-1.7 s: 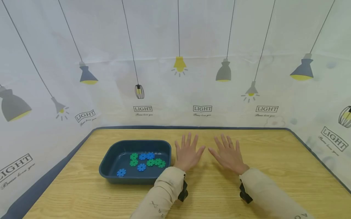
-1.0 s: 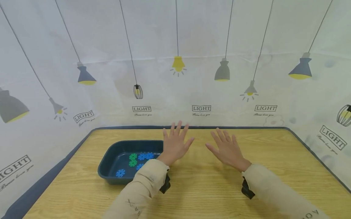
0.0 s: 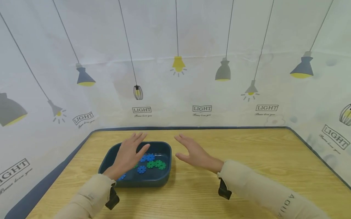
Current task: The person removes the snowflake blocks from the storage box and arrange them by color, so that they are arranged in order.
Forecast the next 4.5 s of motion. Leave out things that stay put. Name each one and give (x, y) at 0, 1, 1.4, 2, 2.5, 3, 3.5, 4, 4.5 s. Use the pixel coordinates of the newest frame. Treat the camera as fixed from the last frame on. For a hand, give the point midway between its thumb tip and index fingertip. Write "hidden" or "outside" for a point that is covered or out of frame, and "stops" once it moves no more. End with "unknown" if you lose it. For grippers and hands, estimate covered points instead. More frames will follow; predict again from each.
blue snowflake block: (150, 158) (150, 158) (150, 158) (150, 158) (150, 158) (148, 159) (145, 161) stops
left hand: (150, 138) (116, 143) (114, 147) stops
right hand: (176, 143) (155, 142) (152, 143) (148, 146) (147, 150) (147, 154) (147, 158) stops

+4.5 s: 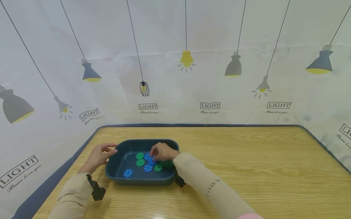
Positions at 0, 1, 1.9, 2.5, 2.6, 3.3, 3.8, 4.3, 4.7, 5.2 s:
blue snowflake block: (151, 161) (173, 152) (187, 156) stops
right hand: (154, 156) (174, 147) (187, 150) (187, 149) (187, 149) (186, 149) (187, 148) (180, 142) (168, 144) (157, 147)

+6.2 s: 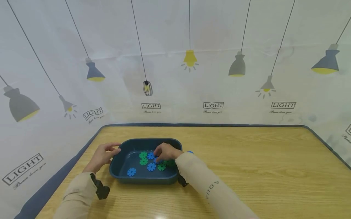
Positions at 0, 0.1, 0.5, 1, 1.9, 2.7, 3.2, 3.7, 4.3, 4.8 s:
blue snowflake block: (156, 161) (156, 161) (157, 161) (156, 160) (173, 147) (197, 151) (200, 154) stops
right hand: (157, 156) (157, 157) (158, 159) (158, 157) (173, 143) (196, 147) (199, 150) (198, 150) (198, 150) (196, 145)

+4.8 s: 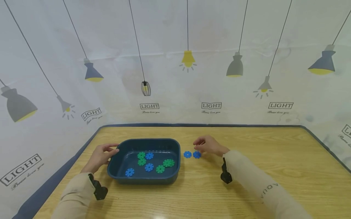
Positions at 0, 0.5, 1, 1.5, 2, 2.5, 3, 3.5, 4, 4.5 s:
blue snowflake block: (149, 167) (149, 167) (149, 167) (149, 167) (149, 167) (149, 167) (148, 168) (152, 162) (170, 150) (198, 143)
right hand: (194, 145) (175, 146) (157, 155) (150, 158) (150, 162) (151, 164) (151, 162) (154, 157) (171, 145) (198, 139)

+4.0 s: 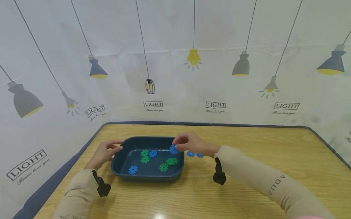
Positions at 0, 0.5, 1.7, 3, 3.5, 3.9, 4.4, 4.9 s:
blue snowflake block: (174, 149) (202, 142) (209, 154) stops
right hand: (175, 144) (202, 138) (208, 149) (204, 143) (189, 143) (168, 141) (158, 143) (154, 151)

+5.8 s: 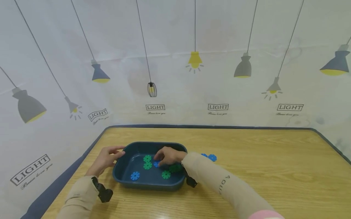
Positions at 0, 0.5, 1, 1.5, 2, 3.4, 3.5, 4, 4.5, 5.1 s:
blue snowflake block: (157, 164) (158, 166) (158, 166) (160, 164) (184, 153) (222, 158) stops
right hand: (158, 160) (159, 163) (160, 162) (162, 158) (184, 148) (220, 152) (220, 152) (220, 152) (221, 150) (198, 144)

